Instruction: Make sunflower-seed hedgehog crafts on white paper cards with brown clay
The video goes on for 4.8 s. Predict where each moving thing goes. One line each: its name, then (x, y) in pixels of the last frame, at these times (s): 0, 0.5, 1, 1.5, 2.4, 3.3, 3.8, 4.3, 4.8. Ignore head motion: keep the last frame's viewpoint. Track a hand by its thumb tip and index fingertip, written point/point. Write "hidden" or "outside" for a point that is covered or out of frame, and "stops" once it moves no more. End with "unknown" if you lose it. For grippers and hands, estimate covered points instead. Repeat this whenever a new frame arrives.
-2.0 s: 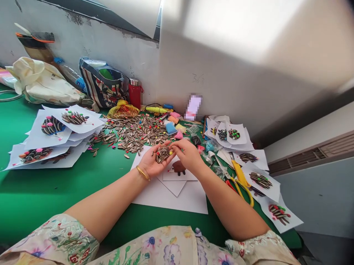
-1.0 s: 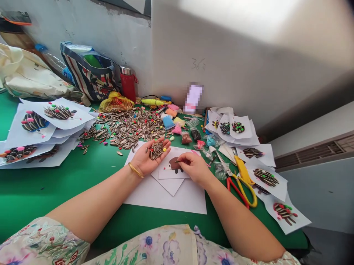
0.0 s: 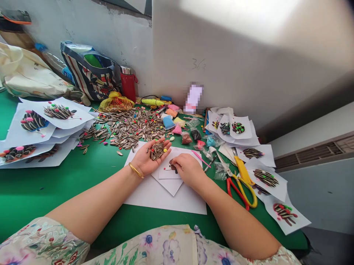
right hand: (175, 164)/(172, 167) (182, 155)/(177, 156) (168, 152)/(165, 150) (167, 148)/(163, 148) (177, 160)/(175, 158) (176, 161)/(173, 165) stops

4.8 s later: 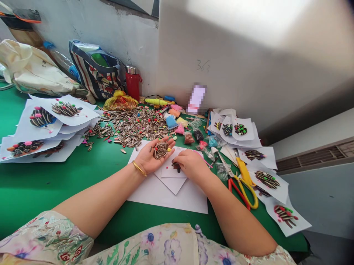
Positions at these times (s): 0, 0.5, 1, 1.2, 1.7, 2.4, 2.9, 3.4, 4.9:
handful of sunflower seeds: (160, 150) (163, 155) (164, 153) (162, 152) (161, 151) (162, 152) (163, 152) (165, 157) (161, 151)
left hand: (159, 140)/(167, 136) (164, 143)/(173, 139) (164, 143)/(173, 139) (161, 141)/(169, 138) (160, 140)/(169, 138) (160, 141)/(169, 138) (162, 141)/(170, 138) (167, 145)/(176, 143) (160, 140)/(168, 137)
right hand: (178, 161)/(173, 165) (171, 155)/(167, 153) (180, 153)/(173, 147) (185, 161)/(182, 162) (181, 164)/(178, 167) (179, 163)/(178, 167) (179, 161)/(178, 162) (174, 158)/(172, 157) (179, 157)/(176, 158)

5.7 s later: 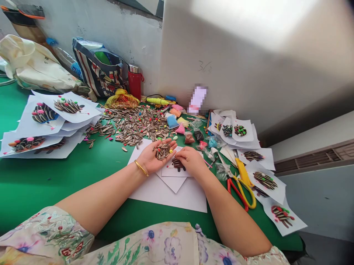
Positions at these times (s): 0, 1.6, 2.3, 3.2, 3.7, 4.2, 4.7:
right hand: (178, 156)/(174, 159) (169, 148)/(164, 148) (182, 166)/(179, 168) (180, 166)/(177, 168) (179, 166)/(177, 168) (180, 167)/(177, 168) (174, 159)/(171, 159)

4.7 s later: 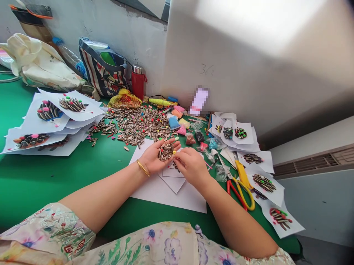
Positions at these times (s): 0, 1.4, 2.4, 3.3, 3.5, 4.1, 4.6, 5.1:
right hand: (175, 159)/(172, 159) (176, 152)/(174, 154) (183, 157)/(179, 158) (180, 157)/(177, 162) (180, 157)/(177, 161) (183, 152)/(177, 153) (182, 158)/(176, 158) (180, 157)/(175, 159)

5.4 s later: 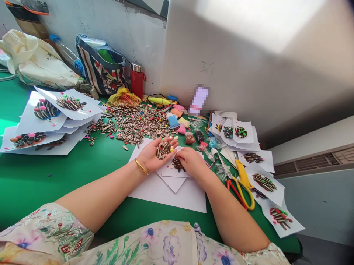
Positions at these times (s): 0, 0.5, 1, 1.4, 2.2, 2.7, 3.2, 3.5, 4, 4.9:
handful of sunflower seeds: (163, 150) (164, 151) (164, 150) (163, 151) (165, 158) (168, 156) (166, 159) (168, 155) (163, 149) (164, 150)
left hand: (162, 139)/(170, 137) (162, 139)/(170, 138) (163, 139)/(171, 137) (165, 141)/(175, 138) (171, 145)/(174, 146) (170, 144)/(177, 143) (170, 145)/(173, 146) (169, 143)/(175, 143) (162, 139)/(169, 137) (162, 139)/(169, 137)
right hand: (179, 157)/(175, 160) (179, 156)/(175, 159) (181, 155)/(173, 154) (170, 158)/(164, 152) (172, 152)/(167, 151) (177, 151)/(172, 149) (170, 153)/(166, 151) (179, 149)/(176, 150) (187, 159)/(183, 158) (181, 158)/(179, 161)

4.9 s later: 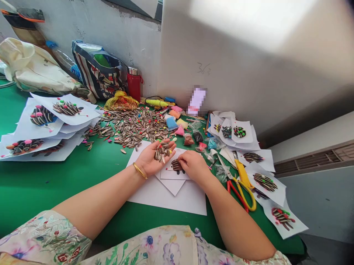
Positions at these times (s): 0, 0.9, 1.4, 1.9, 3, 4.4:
handful of sunflower seeds: (162, 152) (163, 159) (167, 163) (162, 152) stops
left hand: (160, 142)/(168, 139) (166, 146)/(176, 144) (170, 149)/(177, 150) (159, 141)/(168, 138) (160, 142)/(167, 140) (162, 142)/(171, 141)
right hand: (181, 160)/(178, 163) (168, 160)/(166, 157) (174, 154)/(170, 154) (184, 154)/(181, 158) (182, 158)/(177, 157) (179, 156)/(175, 154)

